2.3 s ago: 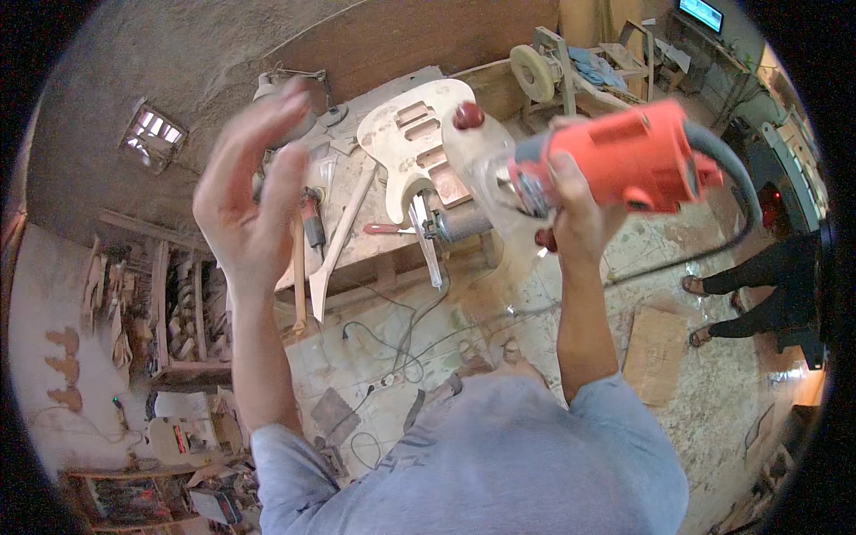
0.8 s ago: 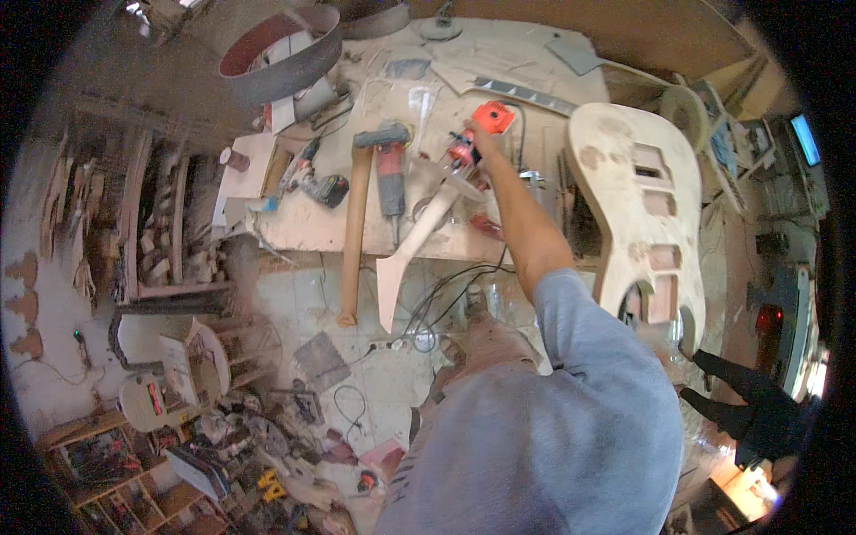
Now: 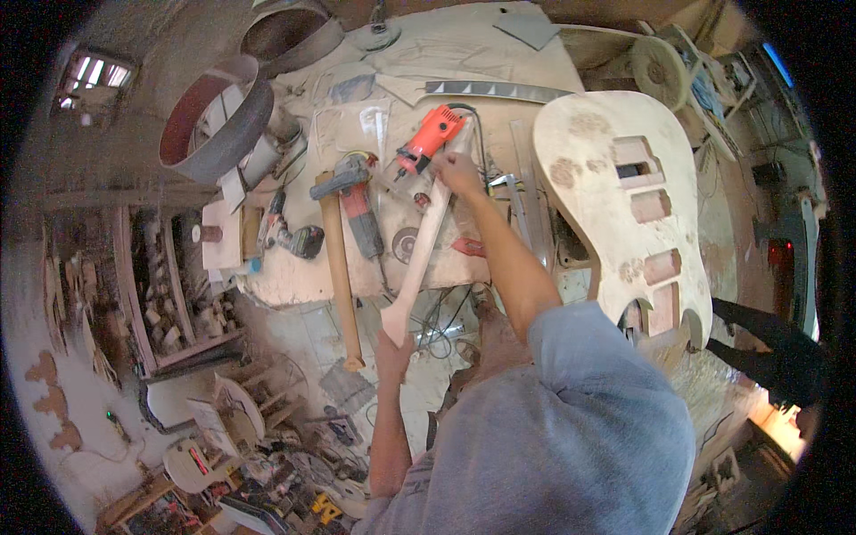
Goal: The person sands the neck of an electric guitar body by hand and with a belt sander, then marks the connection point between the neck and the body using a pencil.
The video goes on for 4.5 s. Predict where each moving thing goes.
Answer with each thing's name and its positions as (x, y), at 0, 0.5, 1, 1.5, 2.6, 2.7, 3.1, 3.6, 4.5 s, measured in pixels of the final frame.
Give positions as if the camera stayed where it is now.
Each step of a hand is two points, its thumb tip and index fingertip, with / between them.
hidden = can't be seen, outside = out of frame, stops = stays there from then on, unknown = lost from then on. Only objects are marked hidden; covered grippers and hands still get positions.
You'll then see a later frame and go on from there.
guitar neck with dark fretboard and pointed headstock: (427, 234) (451, 304) (465, 427) (677, 480) (694, 400) (696, 399) (674, 410) (668, 406) (662, 394)
left hand: (411, 336)/(390, 334) (430, 409)/(424, 408) (408, 429)/(391, 411) (536, 395)/(535, 376) (643, 366)/(655, 337) (644, 348)/(653, 323) (638, 339)/(645, 309) (638, 303)/(641, 291) (658, 278)/(650, 264)
right hand: (432, 160)/(438, 169) (440, 234)/(444, 237) (441, 398)/(433, 389) (666, 487)/(689, 439) (674, 411)/(675, 388) (671, 415)/(672, 393) (656, 423)/(664, 400) (642, 422)/(674, 399) (639, 406)/(668, 382)

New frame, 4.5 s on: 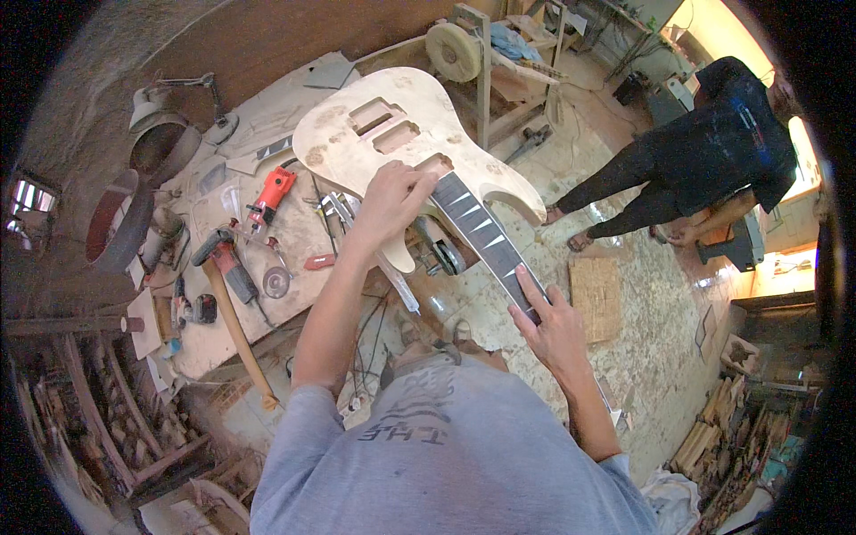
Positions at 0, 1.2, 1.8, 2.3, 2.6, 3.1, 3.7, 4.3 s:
guitar neck with dark fretboard and pointed headstock: (515, 278) (490, 273) (479, 272) (476, 269) (475, 266) (473, 266) (486, 279) (513, 255)
left hand: (434, 184)/(431, 181) (420, 199)/(412, 192) (413, 193)/(410, 185) (423, 203)/(413, 187) (422, 202)/(414, 185) (418, 197)/(410, 179) (428, 198)/(412, 180) (473, 184)/(464, 157)
right hand: (516, 311)/(522, 267) (502, 322)/(495, 263) (499, 321)/(491, 259) (505, 317)/(485, 272) (506, 313)/(484, 268) (506, 309)/(489, 254) (498, 317)/(482, 248) (523, 294)/(505, 226)

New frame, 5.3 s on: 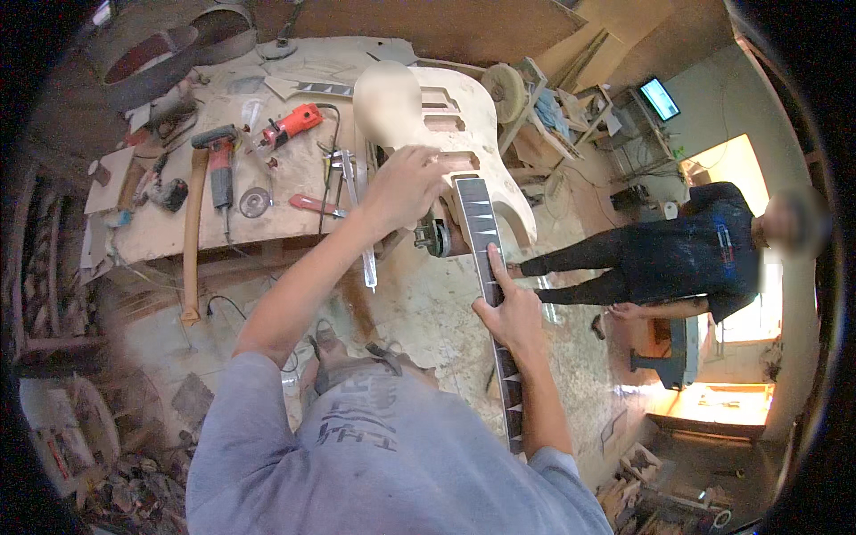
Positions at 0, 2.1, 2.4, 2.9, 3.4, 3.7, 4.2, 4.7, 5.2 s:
guitar neck with dark fretboard and pointed headstock: (495, 284) (292, 234) (337, 198) (330, 197) (330, 205) stops
left hand: (443, 186)/(443, 171) (336, 266)/(338, 262) (285, 316)/(286, 309) (257, 438)/(249, 436) (259, 357)/(255, 352) (282, 360)/(278, 368) (383, 340)/(389, 319) (460, 253)/(467, 215) (444, 261)/(441, 247)
right hand: (479, 304)/(494, 245) (359, 311)/(367, 287) (345, 253)/(360, 249) (321, 233)/(347, 232) (335, 281)/(342, 278) (400, 297)/(395, 306) (501, 320)/(487, 324) (529, 372)/(518, 378) (520, 378)/(514, 382)

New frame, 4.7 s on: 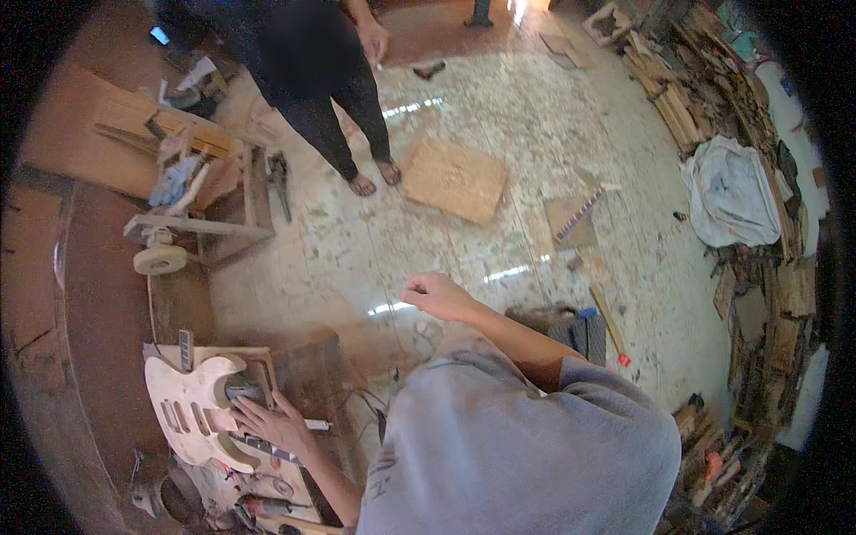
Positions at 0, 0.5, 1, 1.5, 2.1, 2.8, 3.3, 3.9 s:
guitar neck with dark fretboard and pointed headstock: (267, 448) (267, 448) (267, 448) (267, 448) (267, 448) (267, 448) (259, 454) (282, 479)
left hand: (271, 394)/(237, 396) (272, 429)/(264, 426) (470, 469)/(459, 470) (449, 436)/(446, 439) (473, 447)/(468, 448) (432, 460)/(435, 453) (343, 467)/(350, 459) (356, 469)/(359, 465)
right hand: (403, 296)/(414, 300) (420, 287)/(428, 290) (363, 318)/(375, 316) (377, 354)/(383, 347) (455, 319)/(460, 305) (436, 330)/(442, 320) (449, 328)/(455, 326) (435, 299)/(440, 295)

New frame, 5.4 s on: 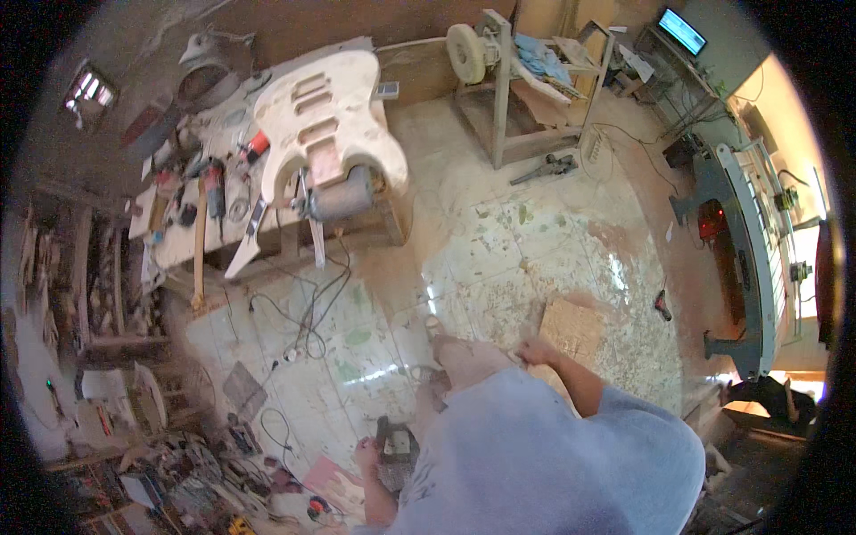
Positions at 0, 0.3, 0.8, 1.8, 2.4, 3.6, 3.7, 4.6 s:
left hand: (377, 440)/(374, 440) (403, 448)/(397, 452) (426, 415)/(420, 426) (466, 355)/(462, 371) (461, 332)/(460, 353) (437, 355)/(439, 381) (413, 361)/(415, 377) (467, 410)/(462, 420)
right hand: (525, 366)/(533, 366) (547, 353)/(553, 357) (548, 299)/(549, 300) (558, 316)/(558, 309) (561, 297)/(561, 297) (570, 315)/(573, 315) (573, 326)/(574, 321) (533, 252)/(538, 251)

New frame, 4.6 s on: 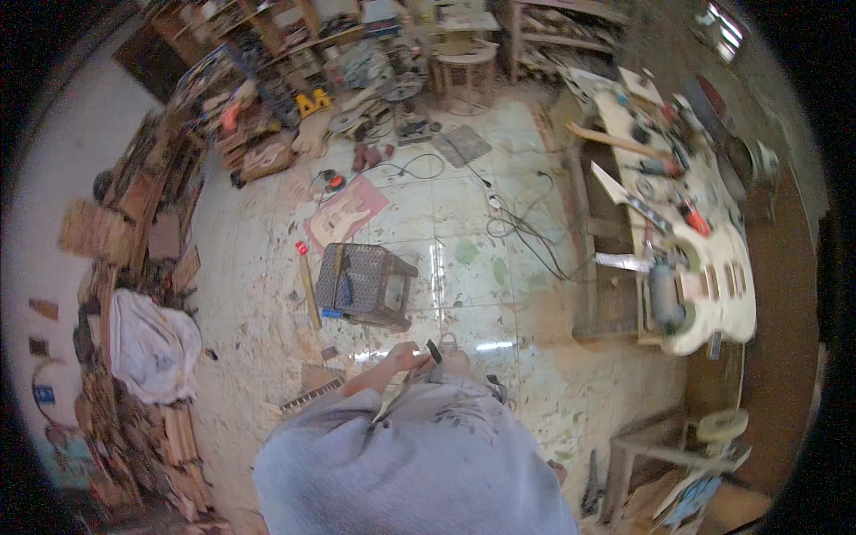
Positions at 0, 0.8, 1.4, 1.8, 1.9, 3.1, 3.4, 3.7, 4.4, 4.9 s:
long wooden sanding block with maroon sandpaper: hidden hidden hidden hidden hidden (235, 524) (246, 486) (265, 343) (607, 241) (658, 301)
left hand: (429, 358)/(417, 350) (397, 379)/(394, 371) (417, 438)/(415, 394) (431, 436)/(421, 381) (438, 434)/(429, 382) (265, 525)/(272, 512) (266, 493)/(269, 485) (289, 377)/(293, 365) (547, 259)/(561, 272) (674, 204)/(675, 211)
right hand: (550, 455)/(549, 459) (527, 353)/(533, 342) (507, 326)/(511, 309) (531, 332)/(531, 310) (533, 332)/(533, 308) (464, 332)/(446, 307) (487, 330)/(478, 305) (464, 325)/(458, 303) (603, 237)/(618, 228) (638, 296)/(674, 313)

